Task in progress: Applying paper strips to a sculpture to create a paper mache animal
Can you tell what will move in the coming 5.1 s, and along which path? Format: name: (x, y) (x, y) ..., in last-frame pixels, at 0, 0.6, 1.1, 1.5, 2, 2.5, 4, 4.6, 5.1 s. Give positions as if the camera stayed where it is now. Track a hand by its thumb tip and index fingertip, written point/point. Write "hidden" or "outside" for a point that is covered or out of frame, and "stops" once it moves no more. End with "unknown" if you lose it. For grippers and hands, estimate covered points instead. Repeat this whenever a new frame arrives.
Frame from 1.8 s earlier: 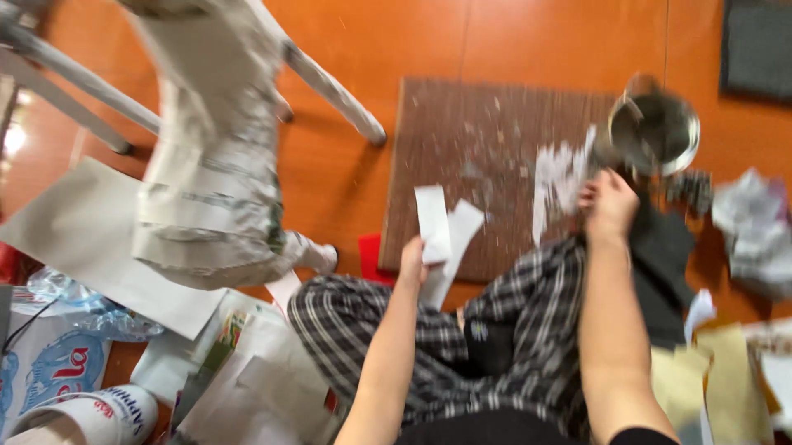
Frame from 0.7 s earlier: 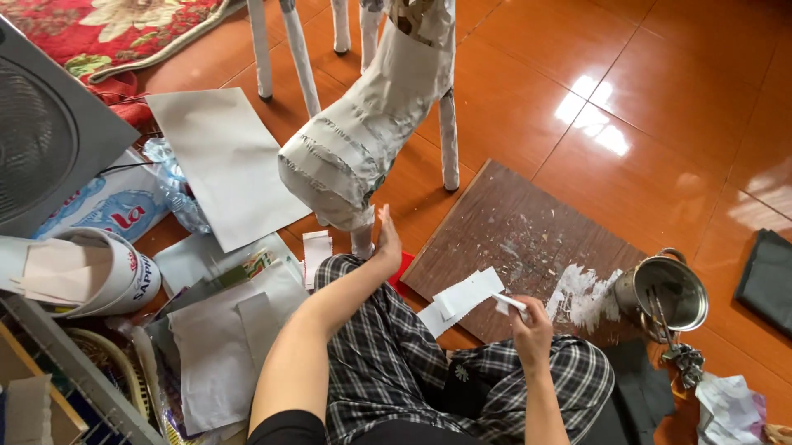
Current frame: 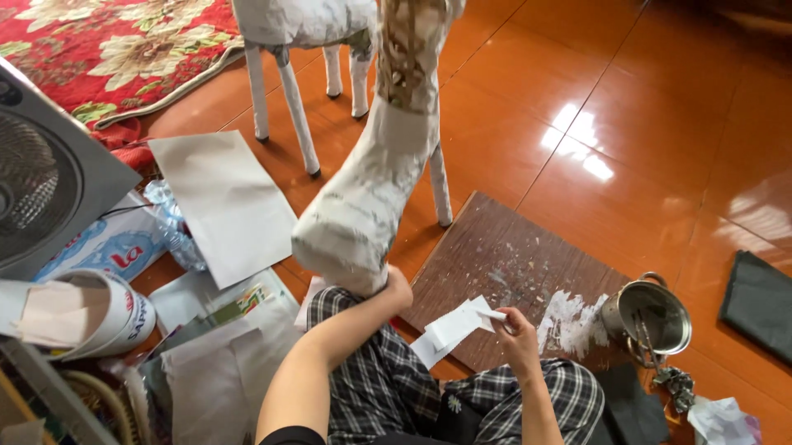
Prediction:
paper mache horse with woven bamboo head: (375, 179) (397, 170) stops
short white paper strip: (491, 316) (446, 263) (402, 140) (413, 118) (416, 119) (424, 105) (430, 109) (430, 100) (430, 100)
left hand: (379, 288)/(381, 264) (441, 266)/(445, 258) (354, 126)/(363, 143) (370, 93)/(378, 100) (373, 90)/(383, 92) (366, 82)/(386, 76) (373, 78)/(388, 79) (361, 69)/(392, 70) (353, 104)/(374, 92)
right hand: (491, 320)/(490, 311) (452, 270)/(455, 259) (452, 144)/(451, 144) (438, 120)/(440, 129) (429, 119)/(440, 98) (435, 108)/(435, 110) (442, 100)/(436, 75) (449, 115)/(457, 90) (452, 241)/(456, 228)

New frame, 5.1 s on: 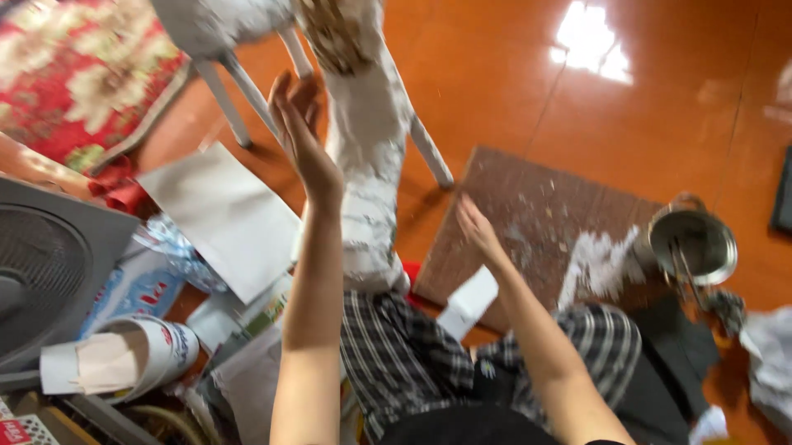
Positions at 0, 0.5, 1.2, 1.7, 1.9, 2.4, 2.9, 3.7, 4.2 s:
short white paper strip: (475, 292) (475, 292) (515, 257) (513, 248) (505, 237) (453, 236) (451, 232) (453, 226) (450, 249)
thin glue brush: (679, 266) (679, 266) (672, 228) (667, 236) (623, 223) (459, 239) (457, 285) (468, 231) (674, 253)
left hand: (302, 105)/(324, 84) (454, 290)/(441, 270) (455, 290)/(446, 272) (454, 279)/(451, 274) (451, 270)/(452, 264) (453, 273)/(449, 271) (447, 268)/(445, 270) (445, 264)/(442, 266) (453, 270)/(452, 269)
right hand: (462, 212)/(465, 196) (505, 298)/(507, 300) (646, 274)/(653, 257) (631, 261)/(624, 255) (602, 262)/(599, 254) (483, 283)/(474, 263) (483, 340)/(473, 321) (475, 272)/(469, 257) (672, 261)/(674, 261)

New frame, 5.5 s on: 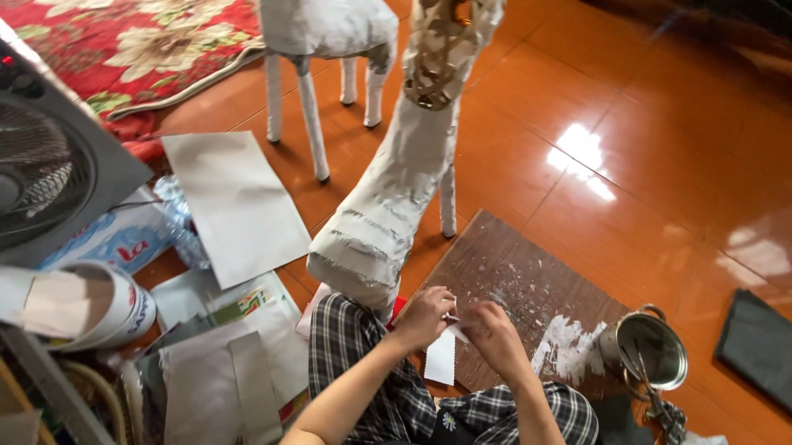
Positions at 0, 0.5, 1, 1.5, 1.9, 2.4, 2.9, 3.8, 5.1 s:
short white paper strip: (455, 325) (425, 225) (431, 124) (435, 127) (433, 127) (436, 116) (442, 111) hidden hidden
short white paper strip: (441, 356) (441, 356) (441, 356) (441, 356) (441, 356) (441, 356) (441, 356) (449, 310) (453, 313)
left hand: (444, 319)/(453, 313) (404, 222)/(403, 219) (390, 92)/(399, 98) (404, 91)/(406, 90) (419, 88)/(424, 85) (407, 76)/(418, 62) (400, 61)/(406, 58) (436, 321)/(432, 312) (438, 318)/(434, 319)
right hand: (461, 331)/(465, 314) (464, 247)/(466, 237) (468, 119)/(469, 117) (474, 110)/(466, 110) (464, 114)/(476, 91) (447, 121)/(476, 91) (506, 118)/(485, 114) (488, 336)/(488, 327) (611, 321)/(618, 319)

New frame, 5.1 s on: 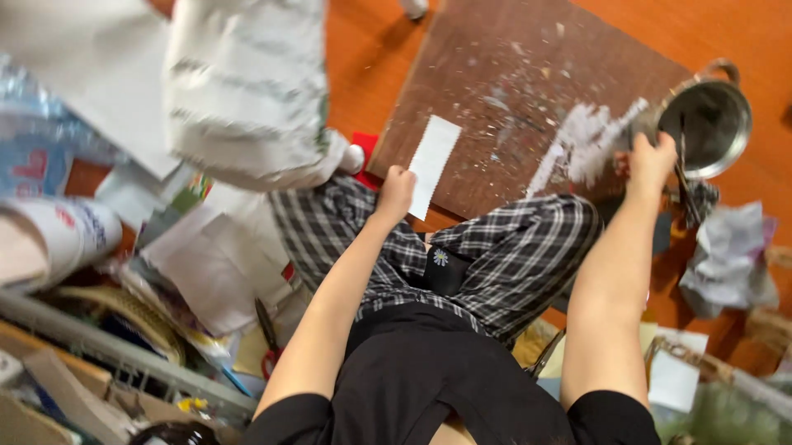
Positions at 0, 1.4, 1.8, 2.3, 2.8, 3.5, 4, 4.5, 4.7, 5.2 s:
paper mache horse with woven bamboo head: (247, 74) (246, 120) (266, 111) (230, 60) stops
short white paper strip: (431, 166) (436, 145) stops
long white zigzag-edged paper strip: hidden (131, 324) (131, 324) (221, 242) (244, 255) (378, 236) (403, 166) (408, 167) (402, 173) (472, 225)
folded white zigzag-edged paper strip: hidden hidden hidden hidden (244, 239) (349, 206) (466, 230) (440, 275) (438, 270) (546, 270)
left hand: (413, 177)/(410, 177) (257, 144)/(219, 92) (140, 184)/(130, 151) (252, 256)/(222, 264) (247, 257)/(239, 251) (393, 227)/(388, 218) (407, 159)/(420, 157) (392, 153)/(421, 148) (396, 165)/(414, 154) (411, 211)/(456, 183)
right hand: (640, 132)/(652, 125) (355, 135)/(343, 109) (360, 125)/(357, 88) (448, 158)/(444, 159) (391, 206)/(392, 208) (382, 213)/(390, 210) (532, 181)/(534, 161) (451, 263)/(441, 235) (445, 225)/(441, 210) (590, 301)/(597, 286)

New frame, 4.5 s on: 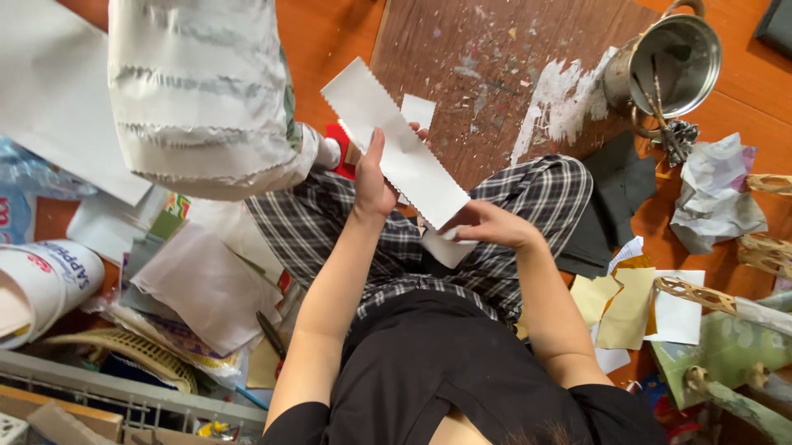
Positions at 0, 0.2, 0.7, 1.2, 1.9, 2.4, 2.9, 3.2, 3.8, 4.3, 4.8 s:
long white zigzag-edged paper strip: (396, 142) (392, 148) (472, 189) (543, 214) (456, 271) (489, 140) (410, 158) (413, 164) (407, 163) (414, 176) (410, 232)
folded white zigzag-edged paper strip: (448, 245) (443, 240) (547, 222) (555, 322) (570, 328) stops
left hand: (378, 129)/(406, 120) (383, 140)/(400, 126) (408, 186)/(449, 149) (435, 172)/(492, 161) (430, 208)/(494, 198) (447, 208)/(457, 174) (426, 149)/(433, 146) (403, 135)/(433, 130) (390, 124)/(428, 117) (390, 128)/(417, 118) (367, 108)/(382, 82)
right hand: (458, 234)/(442, 207) (445, 196)/(438, 182) (604, 248)/(609, 232) (590, 333)/(598, 331) (440, 234)/(439, 179) (492, 83)/(504, 68) (427, 196)/(426, 208) (425, 207)/(426, 199) (425, 221)/(426, 188) (419, 227)/(420, 226) (430, 317)/(422, 322)

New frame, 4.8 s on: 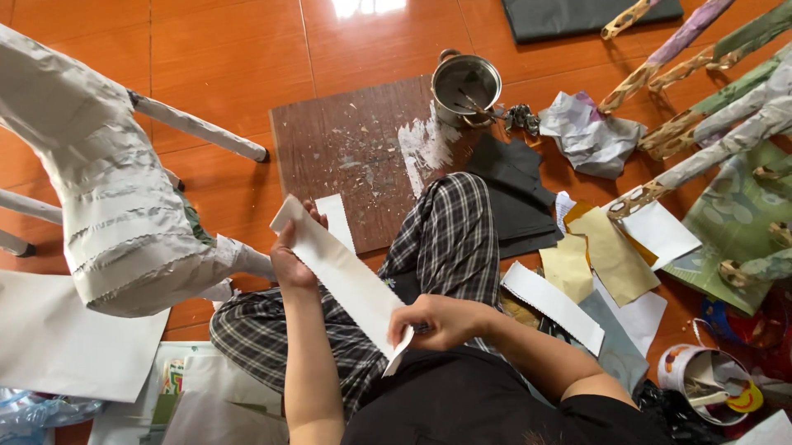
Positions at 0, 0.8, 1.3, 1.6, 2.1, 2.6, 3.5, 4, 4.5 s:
long white zigzag-edged paper strip: (344, 277) (387, 272) (362, 270) (353, 267) (340, 256) (372, 261) (385, 279) (395, 287) (403, 277)
black-handled pinking shears: (558, 324) (558, 324) (558, 324) (558, 324) (558, 324) (538, 319) (438, 326) (428, 316) (417, 253)
left hand: (289, 220)/(293, 200) (333, 247)/(376, 216) (337, 245)/(335, 219) (335, 248)/(317, 215) (315, 233)/(326, 219) (357, 242)/(348, 237) (389, 287)/(386, 252) (393, 299)/(396, 282) (405, 285)/(403, 259)
right hand: (402, 343)/(393, 347) (378, 259)/(391, 204) (368, 261)/(367, 226) (353, 267)/(350, 263) (531, 317)/(544, 319) (525, 322)/(527, 322) (467, 365)/(430, 320) (457, 345)/(421, 319) (418, 280)/(428, 236)

